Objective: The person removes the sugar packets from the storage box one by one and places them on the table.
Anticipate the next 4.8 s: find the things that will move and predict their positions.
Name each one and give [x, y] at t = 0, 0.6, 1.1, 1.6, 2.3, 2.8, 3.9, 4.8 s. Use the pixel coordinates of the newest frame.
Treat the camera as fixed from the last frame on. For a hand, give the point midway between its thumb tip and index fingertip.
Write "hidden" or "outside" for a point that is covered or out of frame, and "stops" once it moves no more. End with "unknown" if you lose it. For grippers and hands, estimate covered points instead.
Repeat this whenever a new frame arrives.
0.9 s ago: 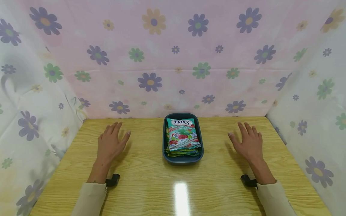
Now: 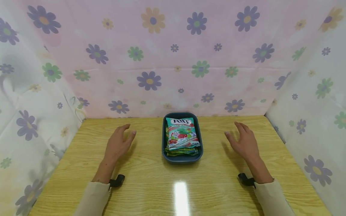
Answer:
left hand: [129, 128] [138, 128] [147, 126] [153, 125] [158, 124] [160, 125] stops
right hand: [227, 128] [220, 126] [215, 123] [208, 120] [197, 119] [190, 120] [181, 128] [173, 131]

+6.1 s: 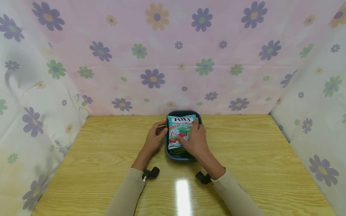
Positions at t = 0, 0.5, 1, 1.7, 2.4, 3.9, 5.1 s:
teal Fox's candy packet: [182, 130] [182, 129] [182, 130] [182, 130] [186, 128] [205, 119] [217, 119]
right hand: [184, 126] [189, 125] [186, 126] [187, 127] [191, 124] [210, 115] [223, 114]

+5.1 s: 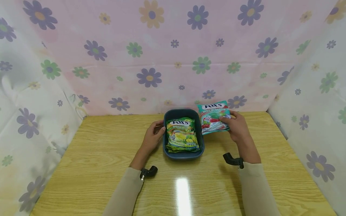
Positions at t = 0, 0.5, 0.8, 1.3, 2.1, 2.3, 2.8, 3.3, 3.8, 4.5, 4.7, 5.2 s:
teal Fox's candy packet: [215, 117] [217, 119] [216, 120] [215, 122] stops
right hand: [221, 113] [222, 114] [221, 116] [219, 118] [220, 120] [220, 121] [223, 120] [224, 117] [218, 114] [204, 116] [200, 117] [190, 122]

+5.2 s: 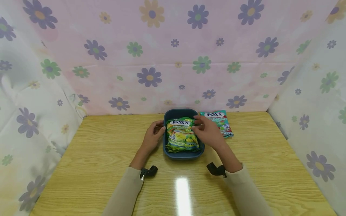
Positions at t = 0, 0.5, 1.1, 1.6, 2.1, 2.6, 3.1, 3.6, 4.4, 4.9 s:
green Fox's candy packet: [182, 133] [182, 133] [181, 133] [180, 132] [181, 132] [180, 130] [180, 131] [181, 130] [184, 127] [189, 123]
right hand: [190, 122] [183, 128] [184, 129] [187, 128] [187, 128] [185, 126] [184, 128] [185, 128] [188, 125] [195, 121]

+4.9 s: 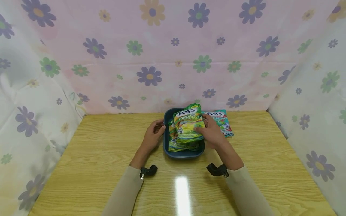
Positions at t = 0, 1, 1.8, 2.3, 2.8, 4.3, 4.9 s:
green Fox's candy packet: [189, 122] [202, 118] [214, 114] [223, 112] [228, 112] [244, 116] [246, 121]
right hand: [195, 120] [207, 115] [220, 110] [229, 109] [234, 109] [251, 114] [254, 118]

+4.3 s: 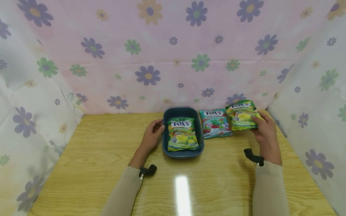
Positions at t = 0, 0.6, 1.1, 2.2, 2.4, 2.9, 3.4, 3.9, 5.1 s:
green Fox's candy packet: [243, 115] [245, 119] [244, 121] stops
right hand: [250, 113] [253, 117] [251, 119] [256, 115] [255, 113] [246, 107] [235, 105] [223, 106] [193, 118]

